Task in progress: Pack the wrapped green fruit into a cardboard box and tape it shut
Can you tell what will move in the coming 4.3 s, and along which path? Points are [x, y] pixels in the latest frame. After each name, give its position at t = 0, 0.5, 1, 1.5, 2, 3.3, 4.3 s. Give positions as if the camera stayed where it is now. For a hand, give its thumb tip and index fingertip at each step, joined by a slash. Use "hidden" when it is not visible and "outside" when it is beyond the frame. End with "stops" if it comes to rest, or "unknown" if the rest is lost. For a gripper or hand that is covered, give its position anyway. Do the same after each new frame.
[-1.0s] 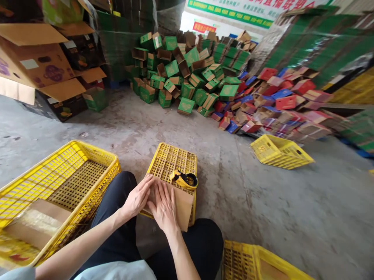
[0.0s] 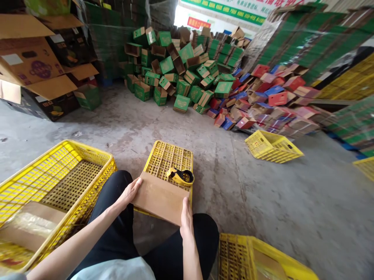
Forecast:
small taped brown cardboard box: [161, 198] [161, 197] [163, 200] [163, 199] [163, 198] [167, 198] [169, 187]
left hand: [141, 178]/[144, 177] [143, 188]/[141, 175] [151, 196]/[156, 185] [151, 189]/[149, 172] [149, 187]/[149, 173] [145, 176]/[148, 187] [156, 200]/[164, 182]
right hand: [186, 198]/[185, 195] [167, 203]/[179, 193] [150, 203]/[155, 189] [178, 202]/[190, 192] [181, 200]/[189, 194] [192, 208]/[199, 194] [166, 205]/[174, 190]

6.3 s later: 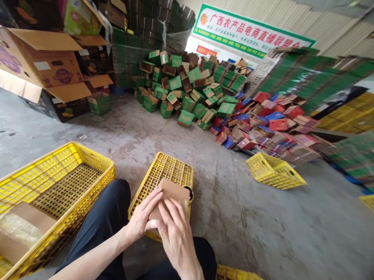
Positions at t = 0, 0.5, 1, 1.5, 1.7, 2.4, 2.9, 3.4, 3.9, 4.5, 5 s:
left hand: [157, 226]/[162, 194] [171, 225]/[175, 209] [184, 239]/[185, 213] [184, 238]/[185, 214] [184, 238]/[185, 214] [184, 238]/[184, 214] [183, 241]/[182, 216] stops
right hand: [157, 220]/[157, 199] [190, 227]/[183, 217] [195, 208]/[185, 206] [197, 216]/[189, 206] [196, 212]/[187, 206] [194, 225]/[188, 208] [193, 239]/[187, 218] [196, 239]/[187, 221] [194, 233]/[186, 217] [200, 214]/[187, 198] [196, 220]/[186, 203]

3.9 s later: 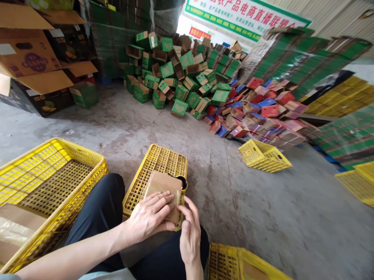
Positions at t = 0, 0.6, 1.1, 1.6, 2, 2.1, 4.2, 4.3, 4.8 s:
small taped brown cardboard box: [162, 198] [162, 198] [162, 198] [162, 198] [162, 197] [162, 197] [158, 206] stops
left hand: [176, 230]/[174, 205] [175, 229]/[174, 205] [176, 230]/[174, 205] [177, 228]/[177, 198] [169, 231]/[175, 194] [167, 229]/[173, 194] [136, 199]/[135, 182] [137, 199]/[137, 183] [152, 212]/[151, 192]
right hand: [185, 220]/[178, 205] [191, 201]/[180, 187] [188, 208]/[179, 192] [182, 216]/[179, 197] [176, 214]/[177, 199] [175, 214]/[177, 199] [183, 215]/[179, 211] [182, 214]/[181, 209] [163, 214]/[173, 202]

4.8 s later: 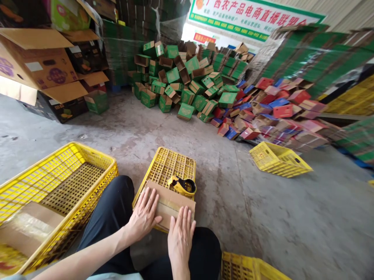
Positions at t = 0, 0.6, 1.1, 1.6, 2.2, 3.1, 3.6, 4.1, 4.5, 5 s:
left hand: [161, 216]/[160, 195] [161, 220]/[168, 204] [151, 211]/[156, 195] [147, 204]/[153, 192] [147, 196]/[152, 187] [143, 189]/[147, 181] [143, 190]/[146, 180] [151, 199]/[153, 186] [159, 216]/[160, 195] [170, 239]/[174, 213]
right hand: [172, 218]/[182, 206] [165, 218]/[167, 203] [162, 221]/[162, 207] [150, 208]/[150, 194] [150, 200]/[149, 187] [144, 198]/[146, 183] [144, 209]/[143, 194] [165, 221]/[167, 205] [173, 229]/[180, 213] [170, 230]/[175, 215]

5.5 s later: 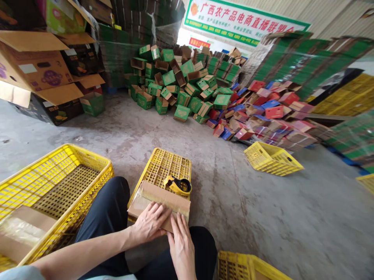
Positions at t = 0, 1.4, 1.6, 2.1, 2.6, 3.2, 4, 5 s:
left hand: [167, 233]/[171, 210] [145, 206]/[152, 193] [146, 206]/[151, 193] [146, 206]/[151, 192] [152, 209]/[156, 195] unknown
right hand: [169, 230]/[171, 215] [147, 209]/[146, 197] [148, 208]/[146, 197] [159, 209]/[161, 197] [177, 216]/[184, 206] [180, 215]/[188, 206] [184, 223]/[189, 214] [178, 233]/[188, 225]

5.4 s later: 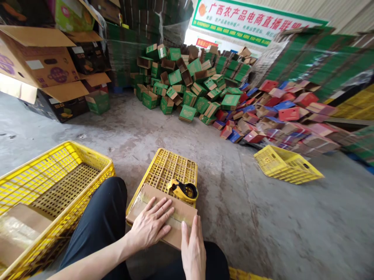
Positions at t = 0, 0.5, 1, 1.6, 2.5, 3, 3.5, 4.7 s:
left hand: [169, 228]/[175, 208] [153, 214]/[155, 194] [147, 207]/[152, 192] [147, 210]/[151, 195] [156, 215]/[160, 197] [149, 212]/[155, 199] [150, 242]/[155, 200] [153, 234]/[159, 212]
right hand: [180, 227]/[193, 214] [174, 221]/[190, 208] [149, 215]/[155, 200] [172, 234]/[183, 217] [166, 227]/[175, 212] [152, 222]/[158, 206] [165, 234]/[178, 217] [152, 230]/[154, 217]

